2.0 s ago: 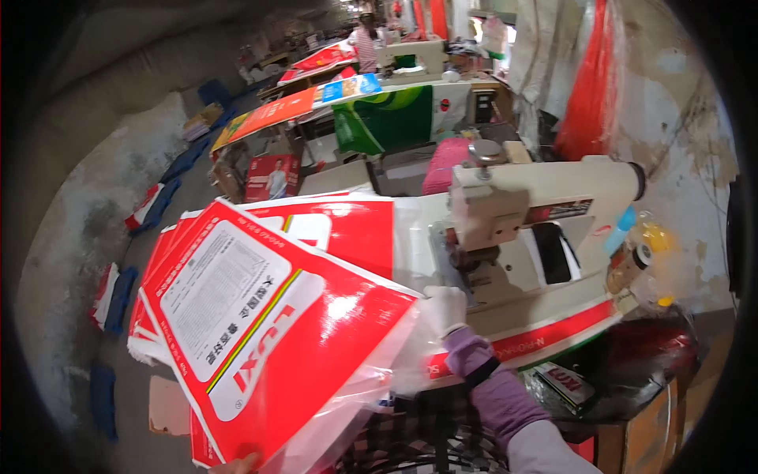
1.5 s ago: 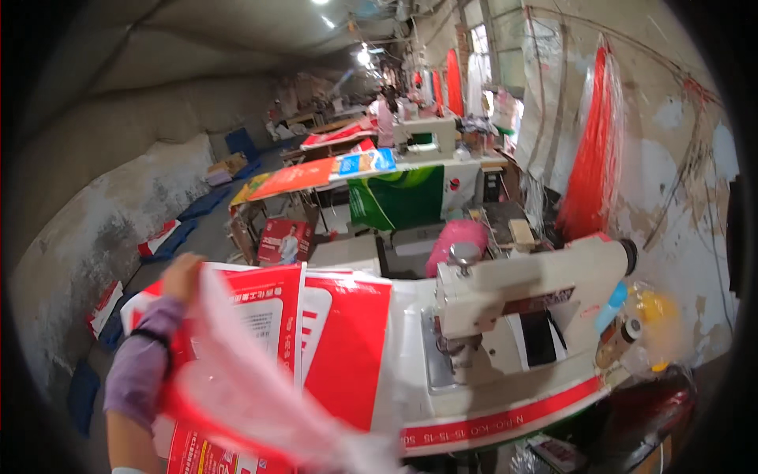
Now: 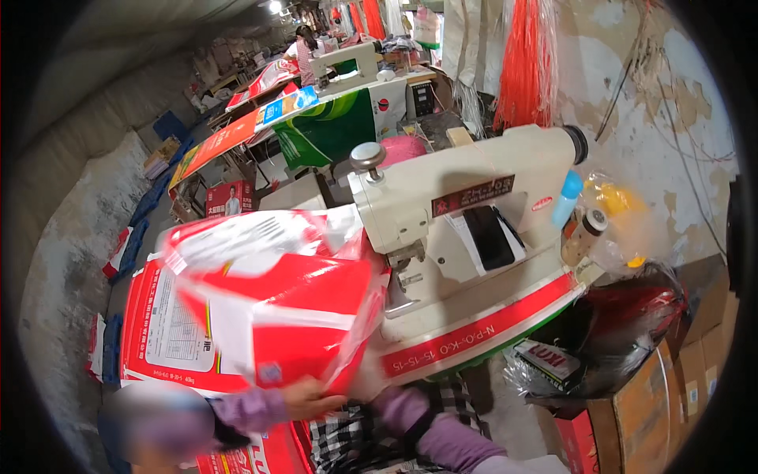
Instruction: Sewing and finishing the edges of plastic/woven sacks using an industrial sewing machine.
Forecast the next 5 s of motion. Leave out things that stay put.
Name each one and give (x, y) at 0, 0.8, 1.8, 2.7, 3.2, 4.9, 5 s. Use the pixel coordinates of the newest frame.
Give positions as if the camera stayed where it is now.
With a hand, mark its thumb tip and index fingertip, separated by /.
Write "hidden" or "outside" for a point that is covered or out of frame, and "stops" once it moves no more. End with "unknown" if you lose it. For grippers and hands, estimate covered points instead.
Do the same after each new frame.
red and white LUXI woven sack: (278, 302) (298, 320) (287, 300) (290, 279) (271, 307) (160, 448) (162, 460)
left hand: (340, 405)/(335, 407) (359, 436)/(361, 432) (395, 442)/(393, 441) (156, 266)/(161, 254) unknown
right hand: (345, 357)/(339, 347) (383, 366)/(381, 349) (383, 334)/(395, 302) (404, 357)/(399, 343) (371, 385)/(378, 380) (270, 416)/(259, 411) (258, 451)/(252, 445)

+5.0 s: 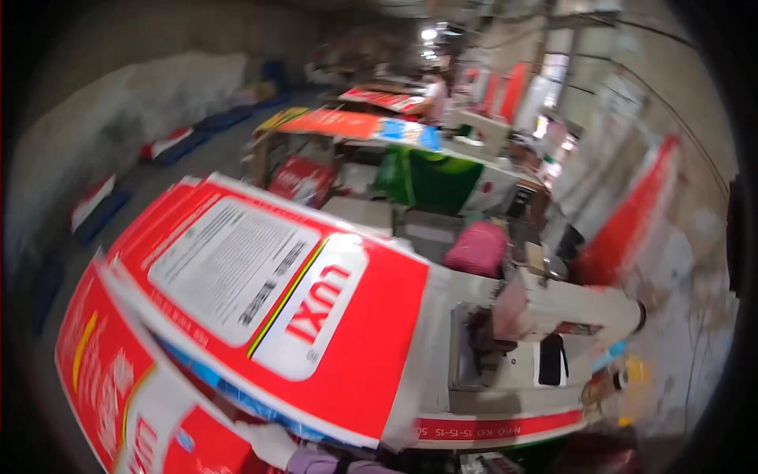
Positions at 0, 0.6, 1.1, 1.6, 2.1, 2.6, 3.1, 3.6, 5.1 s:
red and white LUXI woven sack: (130, 403) (204, 413) stops
red and white LUXI woven sack: (272, 284) (272, 284) (287, 291) (280, 296) (288, 294) (282, 294) (297, 303) (296, 344) (389, 386)
left hand: (148, 457)/(154, 458) (155, 432)/(154, 430) (400, 429)/(396, 413) (394, 401)/(393, 400) (390, 392)/(390, 392) (362, 409)/(353, 410) (351, 434)/(347, 429) outside (451, 334)/(459, 336)
right hand: (243, 444)/(237, 433) (276, 429)/(274, 433) outside (402, 401)/(402, 399) (388, 410)/(399, 398) (369, 423)/(372, 423) (376, 425)/(369, 428) (436, 372)/(454, 364) outside

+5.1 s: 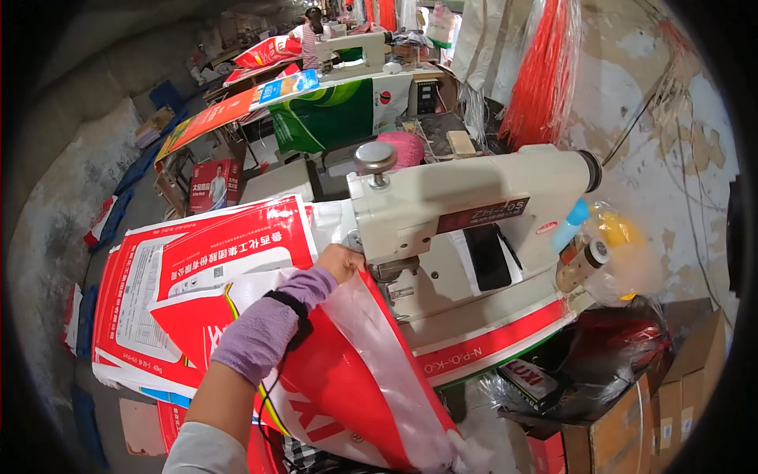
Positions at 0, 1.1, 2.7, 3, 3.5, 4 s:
red and white LUXI woven sack: (302, 350) (246, 330) (275, 318) (277, 303) (270, 279) (237, 340)
left hand: (351, 268)/(361, 267) (333, 437)/(336, 442) (384, 457)/(377, 455) (360, 441)/(360, 434) (139, 196)/(135, 185) (108, 425)/(104, 408)
right hand: (454, 444)/(455, 430) (326, 393)/(329, 378) (373, 367)/(393, 328) (369, 328)/(368, 313) (384, 373)/(377, 349) (357, 391)/(360, 379)

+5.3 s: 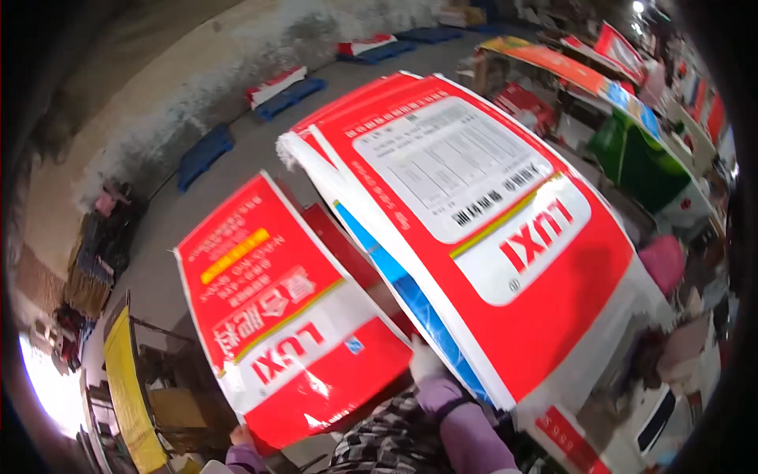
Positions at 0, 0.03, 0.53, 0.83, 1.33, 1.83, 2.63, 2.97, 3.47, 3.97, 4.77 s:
red and white LUXI woven sack: (284, 314) (287, 316) (331, 310) (361, 333) stops
red and white LUXI woven sack: (486, 207) (486, 207) (486, 207) (486, 207) (486, 207) (483, 193) (489, 199) (491, 202) (492, 199) (488, 203) (469, 255)
left hand: (234, 418)/(234, 424) (244, 421)/(247, 427) (276, 381)/(279, 386) (298, 310)/(299, 312) (530, 386)/(531, 374) (539, 377)/(535, 368) (554, 354)/(551, 359) (551, 362)/(546, 362) (551, 342)/(548, 348) (521, 357)/(529, 343) (353, 413)/(373, 413)
right hand: (404, 344)/(403, 331) (415, 346)/(416, 333) (426, 361)/(427, 353) (403, 407)/(401, 401) (496, 452)/(496, 435) (569, 416)/(567, 406) (555, 373)/(544, 371) (544, 377)/(536, 376) (557, 383)/(540, 388) (535, 365)/(536, 361) (587, 345)/(586, 341)

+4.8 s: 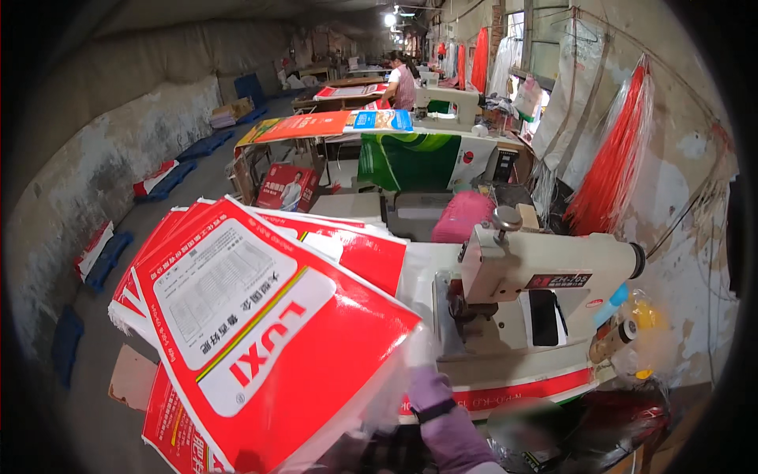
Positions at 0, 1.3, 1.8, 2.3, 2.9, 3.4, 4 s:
red and white LUXI woven sack: (261, 338) (197, 349) (289, 316) (273, 317) (267, 334) (260, 326) (257, 323)
left hand: outside/(257, 473) (143, 223)/(146, 212) (316, 280)/(319, 277) (318, 283)/(323, 278) (318, 281)/(324, 275) (317, 282)/(321, 278) (316, 285)/(320, 281)
right hand: (401, 332)/(398, 331) (271, 458)/(252, 433) (412, 415)/(408, 403) (417, 411)/(410, 399) unknown

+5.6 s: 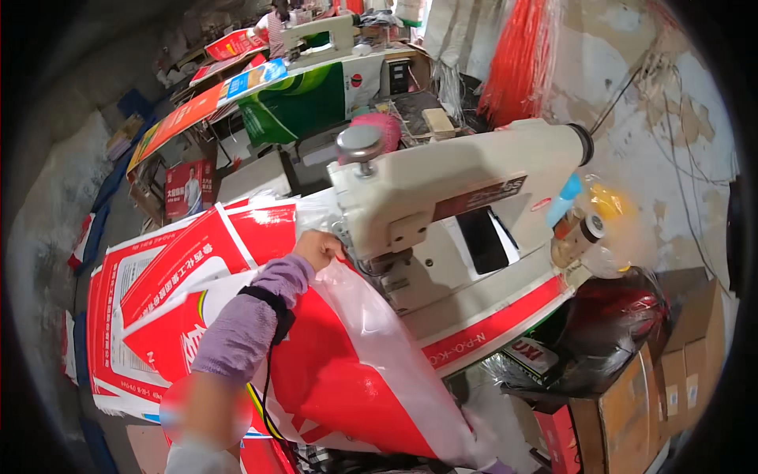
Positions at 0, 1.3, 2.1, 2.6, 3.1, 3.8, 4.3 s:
red and white LUXI woven sack: (302, 350) (230, 329) (246, 297) (256, 299) (252, 298) (275, 322) (295, 346)
left hand: (333, 252)/(348, 251) (338, 429)/(343, 433) (394, 422)/(392, 410) (402, 432)/(388, 428) (403, 432)/(393, 417) (421, 413)/(423, 404) outside/(388, 462)
right hand: (461, 431)/(459, 415) (331, 397)/(317, 395) (395, 363)/(393, 349) (399, 366)/(396, 353) (398, 367)/(394, 355) (364, 426)/(358, 414) (395, 419)/(404, 388)

